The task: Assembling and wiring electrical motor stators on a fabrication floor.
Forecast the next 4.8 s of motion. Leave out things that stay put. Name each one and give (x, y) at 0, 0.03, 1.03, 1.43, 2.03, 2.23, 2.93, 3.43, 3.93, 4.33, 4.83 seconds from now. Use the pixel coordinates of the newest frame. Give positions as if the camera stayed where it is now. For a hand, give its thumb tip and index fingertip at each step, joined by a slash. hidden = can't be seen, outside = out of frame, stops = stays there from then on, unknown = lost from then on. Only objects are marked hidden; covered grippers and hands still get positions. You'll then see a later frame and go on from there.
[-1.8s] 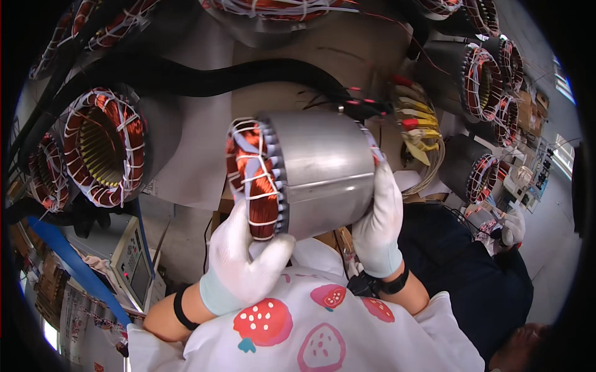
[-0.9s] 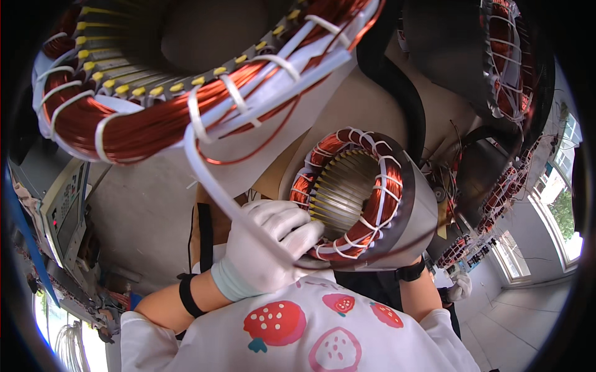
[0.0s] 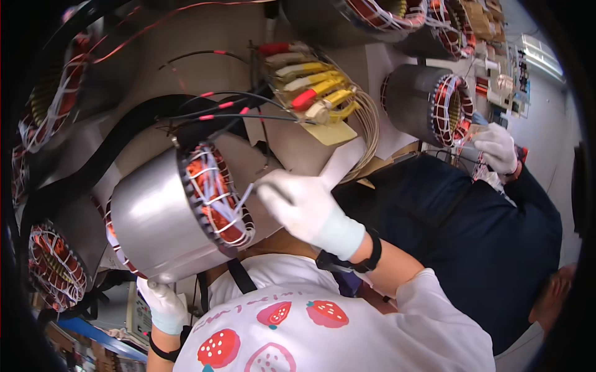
copper-wound motor stator: (175, 214) (174, 215) (149, 228) (154, 236) (148, 238) (147, 238) (149, 234) (180, 200) (184, 202) (176, 207) (164, 212)
small metal wire snips: (277, 192) (291, 188) (254, 205) (235, 210) (240, 206) (238, 206) (224, 207) (312, 199) (284, 211) (267, 213) (264, 214)
left hand: (150, 279)/(152, 244) (146, 279)/(149, 245) (133, 304)/(122, 266) (145, 297)/(134, 262) (154, 290)/(143, 260) (153, 290)/(142, 260) (150, 294)/(141, 264) (151, 264)/(159, 245) (159, 258)/(155, 234) (149, 250)/(158, 235) (105, 215)/(135, 200)
right hand: (262, 195)/(261, 189) (275, 186)/(271, 182) (269, 209)/(260, 200) (256, 215)/(254, 205) (260, 213)/(256, 206) (256, 212)/(250, 204) (260, 214)/(263, 208) (317, 191)/(312, 193) (255, 191)/(256, 203) (231, 201)/(239, 217) (232, 203)/(233, 218)

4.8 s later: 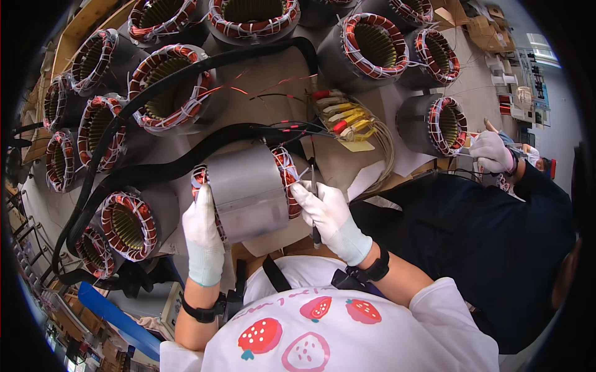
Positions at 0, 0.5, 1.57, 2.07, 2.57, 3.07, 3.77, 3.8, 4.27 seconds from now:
copper-wound motor stator: (246, 193) (236, 193) (236, 204) (237, 206) (235, 207) (259, 199) (263, 202) stops
small metal wire snips: (315, 197) (302, 195) (288, 180) (282, 156) (291, 169) (317, 173) (300, 129) (298, 128) (292, 139)
black cable with red-tagged leads: (242, 131) (242, 131) (242, 131) (242, 131) (242, 131) (242, 131) (259, 133) (258, 133) (253, 131)
left hand: (202, 186)/(223, 185) (235, 213)/(231, 219) (232, 239)/(230, 231) (238, 236)/(230, 229) (233, 235)/(226, 233) (296, 227)/(281, 232) (244, 144)/(244, 137) (242, 145)/(241, 139) (234, 141)/(232, 138)
right hand: (295, 187)/(293, 201) (291, 193)/(295, 196) (302, 184)/(297, 178) (283, 166)/(282, 164) (282, 163)/(278, 163) (305, 173)/(305, 172) (288, 136)/(281, 127) (286, 135)/(281, 127) (279, 137)/(261, 123)

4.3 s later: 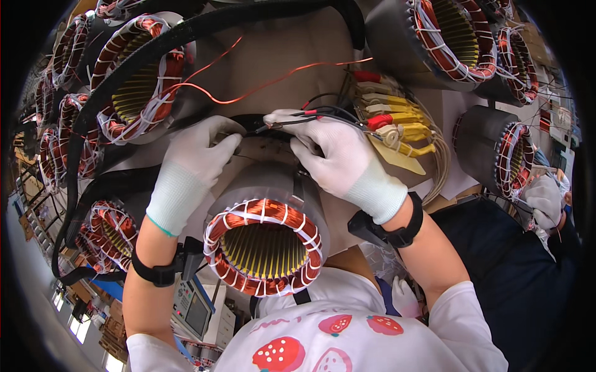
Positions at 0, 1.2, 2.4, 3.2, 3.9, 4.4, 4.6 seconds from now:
left hand: (234, 141)/(234, 134) (242, 143)/(239, 134) (219, 322)/(219, 316) (197, 261)/(195, 259) (190, 262)/(186, 259) (219, 276)/(223, 274) (233, 287)/(236, 284)
right hand: (295, 143)/(271, 121) (333, 168)/(299, 140) (298, 322)/(293, 314) (358, 317)/(358, 311) (339, 323)/(339, 316) (331, 321)/(332, 314) (329, 322)/(332, 315)

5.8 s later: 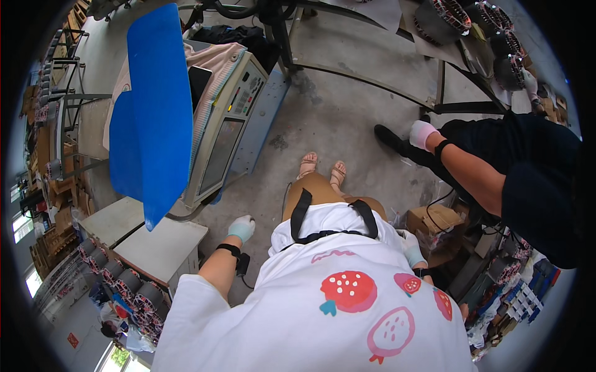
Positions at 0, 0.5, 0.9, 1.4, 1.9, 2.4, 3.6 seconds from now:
left hand: (253, 221)/(251, 221) (262, 213)/(263, 212) (265, 207)/(267, 207) (263, 205)/(266, 204) (262, 206)/(266, 205) (263, 204)/(266, 203) (284, 297)/(275, 287)
right hand: (395, 237)/(393, 232) (390, 240)/(392, 232) (388, 240)/(389, 235) (391, 240)/(394, 230) (391, 237)/(391, 233) (390, 241)/(391, 237) (267, 286)/(269, 284)

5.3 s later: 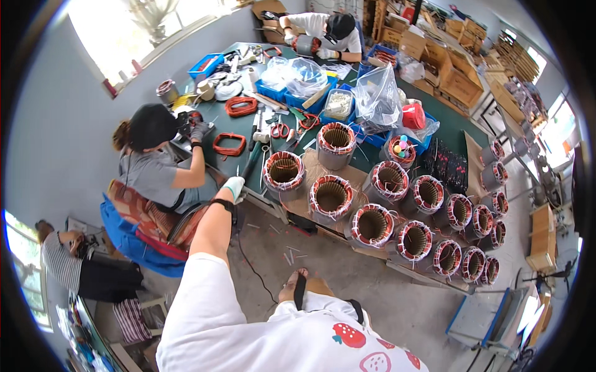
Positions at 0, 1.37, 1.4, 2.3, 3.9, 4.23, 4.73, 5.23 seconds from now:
left hand: (245, 181)/(246, 186) (388, 289)/(385, 291) (390, 293)/(387, 294) unknown
right hand: (395, 348)/(394, 347) outside outside outside unknown

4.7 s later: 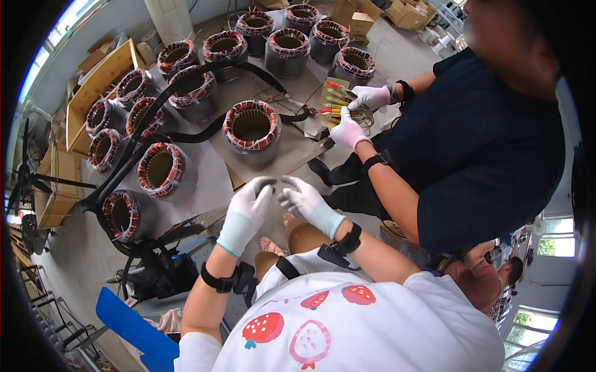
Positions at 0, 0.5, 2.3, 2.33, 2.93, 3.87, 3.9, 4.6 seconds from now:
copper-wound motor stator: (252, 133) (250, 137) (241, 139) (239, 139) stops
black cable with red-tagged leads: (210, 133) (210, 133) (210, 133) (210, 133) (235, 111) (242, 102) (244, 101) (245, 96)
left hand: (267, 189)/(270, 181) (284, 131)/(267, 138) (211, 134)/(214, 131) (215, 132)/(215, 128) (235, 107)/(234, 106) (236, 100)/(235, 104) (236, 101)/(235, 104) (245, 98)/(247, 102)
right hand: (285, 191)/(281, 181) (283, 145)/(280, 143) (215, 157)/(227, 154) (215, 160)/(226, 156) (258, 79)/(262, 85) (243, 62)/(239, 68) (244, 62)/(239, 69) (278, 51)/(267, 58)

